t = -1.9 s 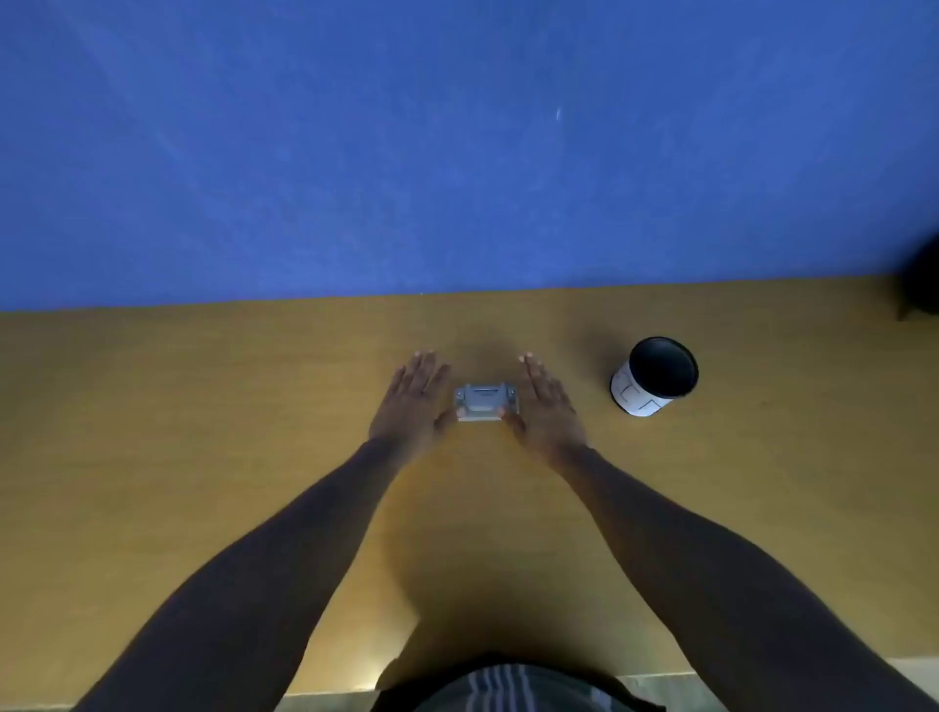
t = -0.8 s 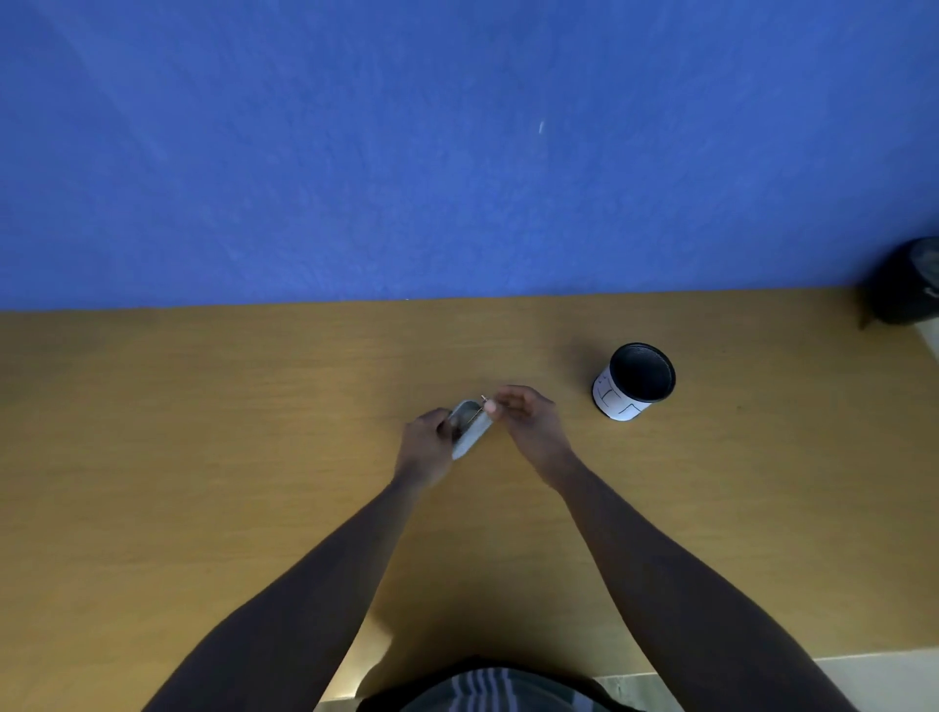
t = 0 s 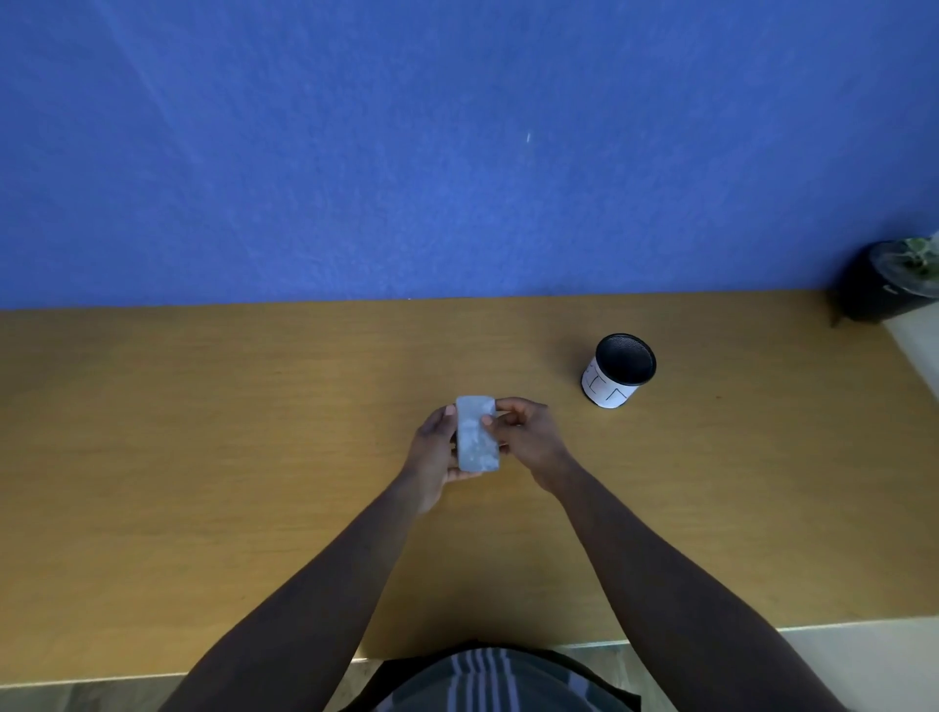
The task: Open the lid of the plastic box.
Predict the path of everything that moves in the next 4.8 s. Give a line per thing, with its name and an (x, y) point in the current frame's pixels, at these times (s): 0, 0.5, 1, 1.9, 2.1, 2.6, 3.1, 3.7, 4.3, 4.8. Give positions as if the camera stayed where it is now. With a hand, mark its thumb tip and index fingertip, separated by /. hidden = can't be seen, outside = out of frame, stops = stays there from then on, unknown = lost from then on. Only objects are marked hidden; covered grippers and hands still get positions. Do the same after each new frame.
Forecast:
small gray plastic box: (475, 436) (475, 444) (477, 447) (480, 462) (479, 462) (472, 441) (464, 426) stops
translucent plastic lid: (477, 433) (477, 440) (477, 444) (481, 459) (480, 459) (473, 438) (465, 423) (463, 422) stops
left hand: (454, 407)/(471, 410) (459, 417)/(480, 418) (458, 423)/(484, 424) (465, 429)/(490, 435) (464, 429)/(487, 433) (455, 417)/(482, 420) (447, 411)/(470, 413) (447, 412)/(467, 407) (440, 409)/(471, 415) (436, 413)/(466, 420)
right hand: (482, 419)/(483, 411) (485, 415)/(494, 412) (488, 413)/(493, 414) (473, 419)/(472, 413) (473, 418)/(472, 412) (467, 410)/(479, 389) (450, 455)/(476, 434) (456, 457)/(476, 443) (452, 455)/(476, 433) (447, 457)/(475, 427)

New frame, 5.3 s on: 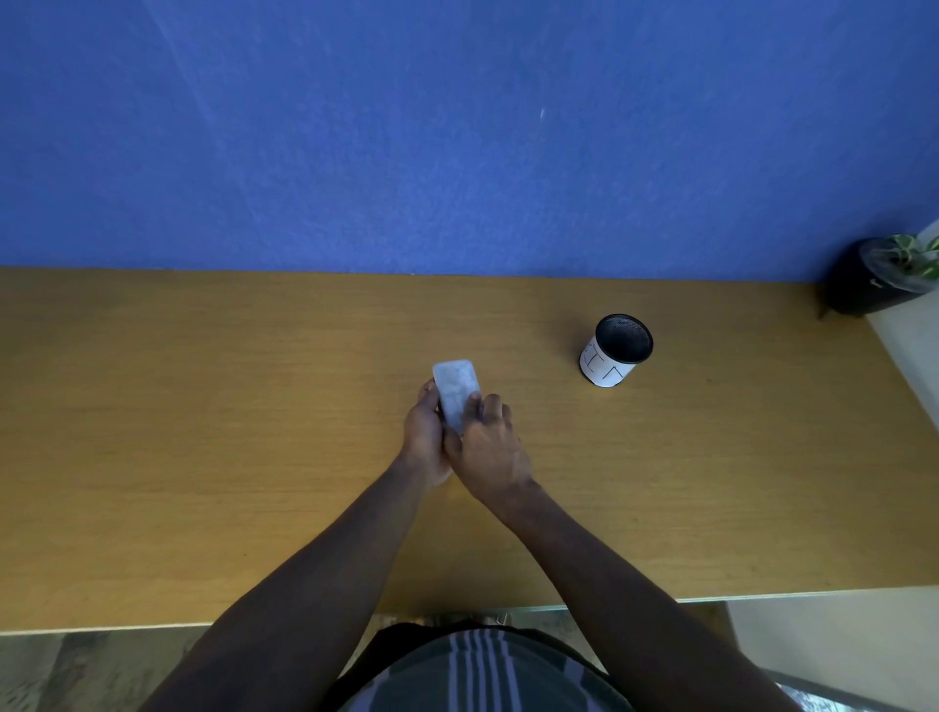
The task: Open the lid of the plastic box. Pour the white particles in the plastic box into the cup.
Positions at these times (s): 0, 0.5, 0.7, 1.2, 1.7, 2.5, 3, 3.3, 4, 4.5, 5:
small gray plastic box: (456, 399) (454, 395) (453, 396) (460, 397) (458, 398) (447, 402) (450, 404) (446, 404) (440, 407) (472, 403) (544, 362)
translucent plastic lid: (458, 396) (456, 392) (455, 395) (461, 394) (457, 391) (470, 372) (514, 385) (498, 405) (490, 419) (512, 421) (512, 421)
pile of white particles: hidden hidden hidden hidden hidden (447, 406) (450, 407) (446, 407) (441, 410) (472, 406) (544, 366)
left hand: (438, 384)/(466, 394) (434, 382)/(467, 392) (433, 380)/(466, 389) (434, 378)/(465, 385) (432, 381)/(465, 387) (424, 380)/(459, 385) (427, 385)/(457, 389) (423, 384)/(455, 388) (419, 387)/(445, 393) (457, 382)/(474, 388) (534, 343)/(544, 351)
right hand: (449, 424)/(478, 390) (445, 422)/(471, 386) (467, 408)/(473, 415) (477, 416)/(481, 418) (479, 414)/(482, 416) (490, 402)/(491, 404) (535, 415)/(530, 416) (529, 427)/(520, 431) (526, 436)/(518, 429) (558, 432)/(569, 412) (608, 378)/(660, 351)

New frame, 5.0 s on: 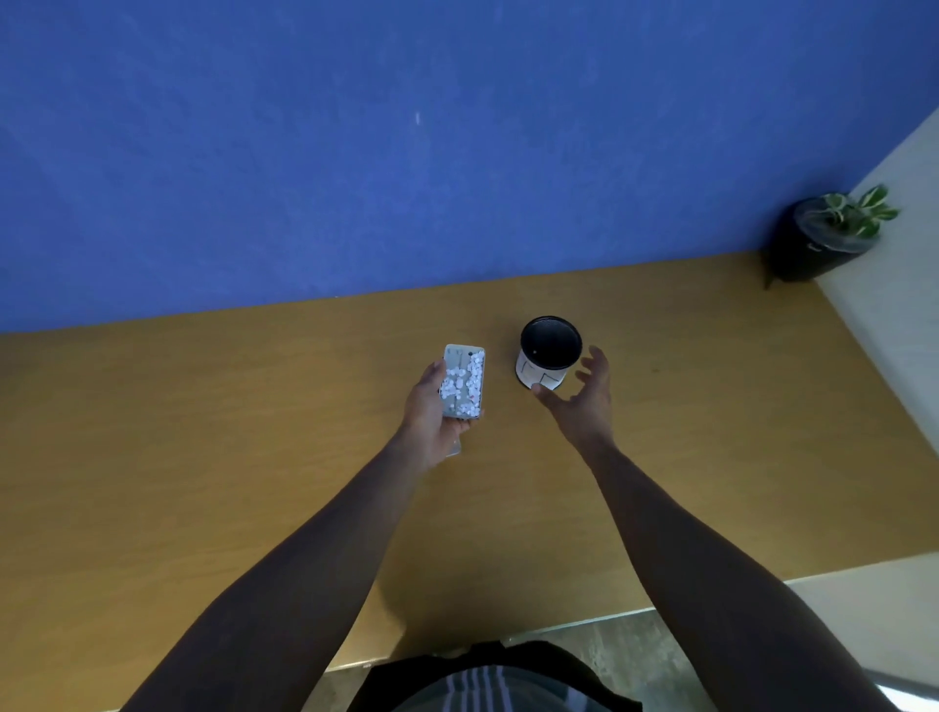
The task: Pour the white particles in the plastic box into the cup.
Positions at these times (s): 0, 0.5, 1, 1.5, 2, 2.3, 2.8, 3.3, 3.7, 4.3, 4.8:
small gray plastic box: (462, 382) (481, 362) (476, 363) (470, 370) (480, 362) (486, 361) (488, 358) (489, 355) (489, 354) (447, 362) (405, 382)
black and white cup: (547, 352) (548, 351) (519, 372) (494, 391) (486, 396) (486, 396) (491, 398) (490, 398) (492, 398) (483, 398) (516, 386)
pile of white particles: (462, 386) (481, 367) (476, 369) (470, 374) (480, 371) (484, 398) hidden hidden hidden (482, 403) (513, 391)
left hand: (447, 364)/(463, 369) (467, 343)/(483, 351) (465, 347)/(484, 352) (466, 342)/(473, 344) (475, 341)/(470, 352) (478, 345)/(460, 372) (489, 355)/(474, 376) (498, 351)/(471, 352) (500, 357)/(486, 357) (434, 347)/(442, 352) (385, 367)/(398, 376)
right hand: (535, 388)/(589, 351) (527, 371)/(572, 324) (496, 391)/(537, 343) (471, 413)/(512, 361) (463, 416)/(505, 364) (461, 414)/(505, 362) (456, 413)/(499, 362) (455, 414)/(500, 362) (456, 416)/(498, 363) (458, 416)/(503, 369) (491, 402)/(539, 361)

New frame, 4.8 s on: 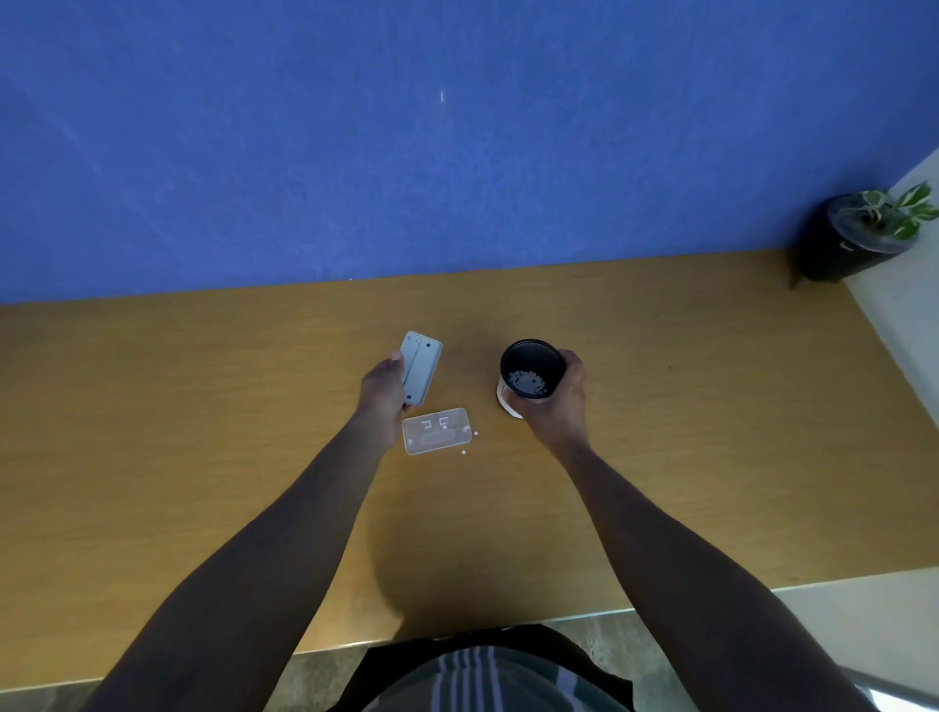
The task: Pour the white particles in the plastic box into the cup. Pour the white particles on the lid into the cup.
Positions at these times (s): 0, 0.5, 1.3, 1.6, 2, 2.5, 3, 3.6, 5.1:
small gray plastic box: (418, 368) (402, 376) (382, 384) stops
translucent plastic lid: (437, 430) (437, 430) (437, 430) (437, 430) (435, 429) (434, 429) (451, 438) (444, 437) (545, 347)
left hand: (399, 352)/(411, 361) (389, 367)/(391, 370) (369, 377)/(373, 385) (365, 384)/(377, 397) (371, 383)/(372, 389) (409, 435)/(400, 411) (430, 436)/(431, 420) (422, 434)/(419, 428) (500, 365)/(517, 352)
right hand: (505, 392)/(555, 352) (510, 389)/(560, 346) (502, 442)/(521, 426) (479, 443)/(487, 427) (450, 448)/(462, 399) (454, 449)/(454, 411) (475, 455)/(467, 416) (490, 445)/(490, 439) (510, 388)/(560, 346)

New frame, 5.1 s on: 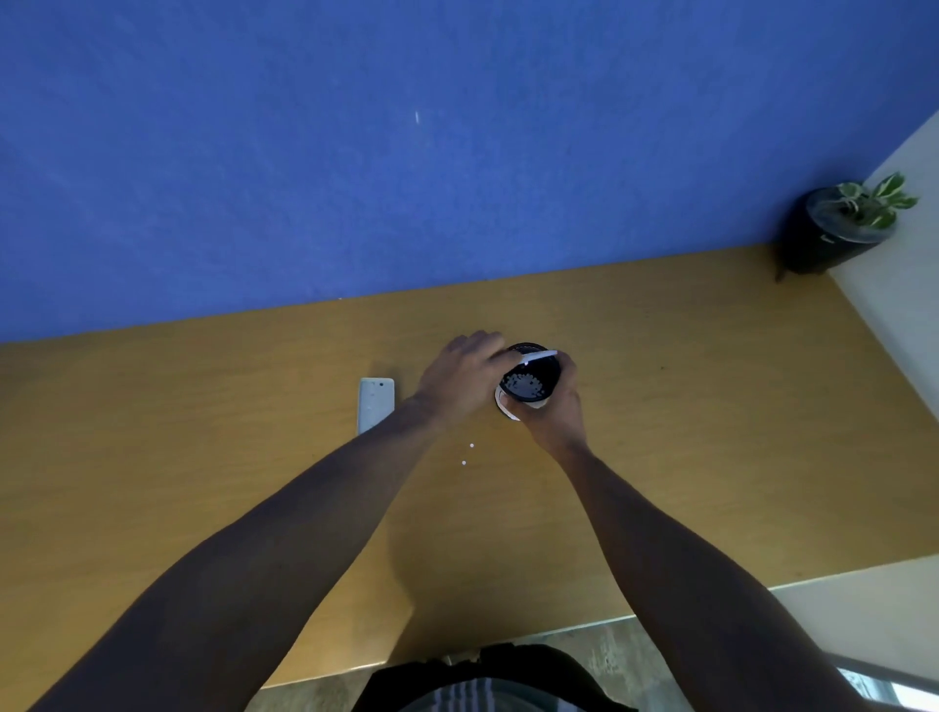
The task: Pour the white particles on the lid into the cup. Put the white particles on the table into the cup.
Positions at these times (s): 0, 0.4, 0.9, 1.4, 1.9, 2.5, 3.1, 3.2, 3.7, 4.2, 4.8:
translucent plastic lid: (534, 357) (520, 348) (413, 382) (411, 420) stops
black and white cup: (527, 382) (527, 382) (527, 381) (527, 381) (527, 381) (527, 381) (527, 381) (527, 381) (526, 381) (527, 379) (505, 408)
pile of white particles: (524, 385) (523, 385) (524, 385) (524, 385) (524, 385) (524, 385) (524, 385) (524, 385) (522, 385) (523, 385) (500, 415)
left hand: (490, 377)/(506, 363) (484, 364)/(499, 353) (410, 387)/(406, 384) (409, 425)/(390, 421) (430, 460)/(420, 439) (453, 470)/(459, 460) (449, 480)/(456, 475) (445, 484)/(456, 476) (442, 478)/(452, 463) (449, 461)/(453, 457) (442, 400)/(448, 406)
right hand: (502, 399)/(550, 354) (502, 400)/(550, 354) (516, 428)/(559, 403) (466, 465)/(475, 445) (472, 462)/(469, 461) (483, 462)/(477, 458) (516, 448)/(548, 420) (515, 437)/(562, 403) (494, 417)/(555, 361) (498, 408)/(545, 364) (484, 442)/(523, 388)

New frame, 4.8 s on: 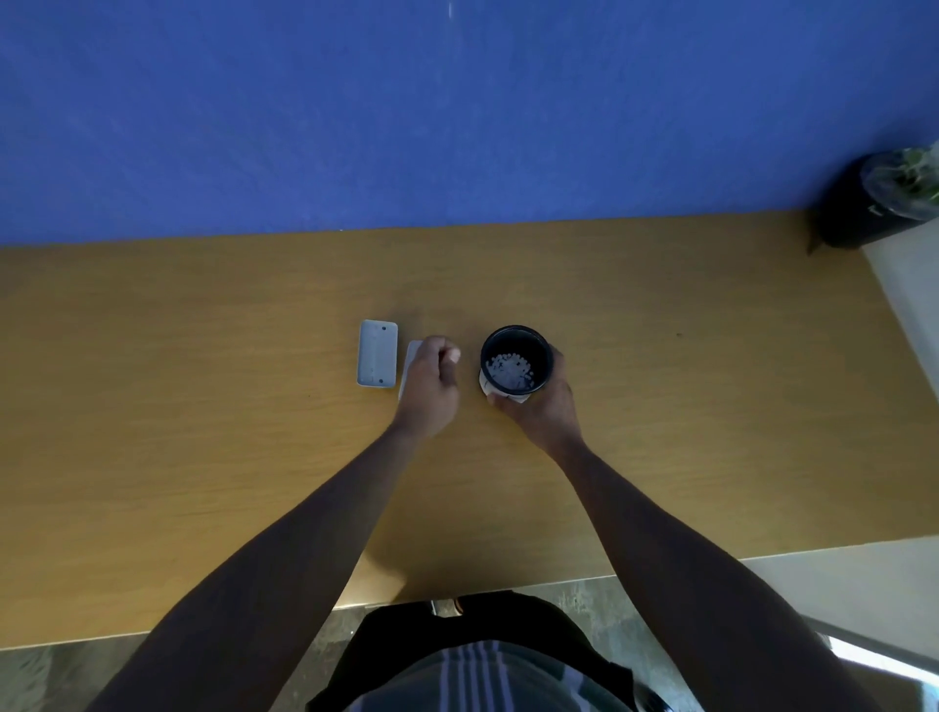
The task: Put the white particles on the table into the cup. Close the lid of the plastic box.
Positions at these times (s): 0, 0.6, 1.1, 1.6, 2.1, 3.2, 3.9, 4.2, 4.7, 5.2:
small gray plastic box: (377, 354) (377, 354) (377, 354) (377, 354) (377, 350) (342, 398) (348, 411) (357, 405) stops
translucent plastic lid: (411, 363) (411, 363) (411, 363) (411, 363) (411, 363) (397, 381) (367, 391) (344, 400) stops
black and white cup: (515, 364) (498, 368) (512, 365) (536, 341) (542, 319) (535, 324) stops
pile of white particles: (509, 370) (493, 373) (507, 372) (530, 347) (536, 323) (529, 327) stops
left hand: (451, 351)/(457, 357) (477, 342)/(480, 339) (431, 362)/(435, 352) (400, 379)/(391, 369) (384, 367)/(349, 351) (356, 406)/(358, 403) (381, 408)/(366, 408) (397, 403)/(380, 380) (391, 395)/(396, 380) (374, 376)/(397, 368)
right hand: (491, 398)/(536, 344) (473, 404)/(518, 344) (487, 398)/(533, 345) (507, 371)/(555, 325) (522, 354)/(560, 305) (424, 400)/(444, 378) (427, 385)/(430, 390) (400, 398)/(413, 403) (390, 402)/(410, 394) (376, 410)/(402, 379)

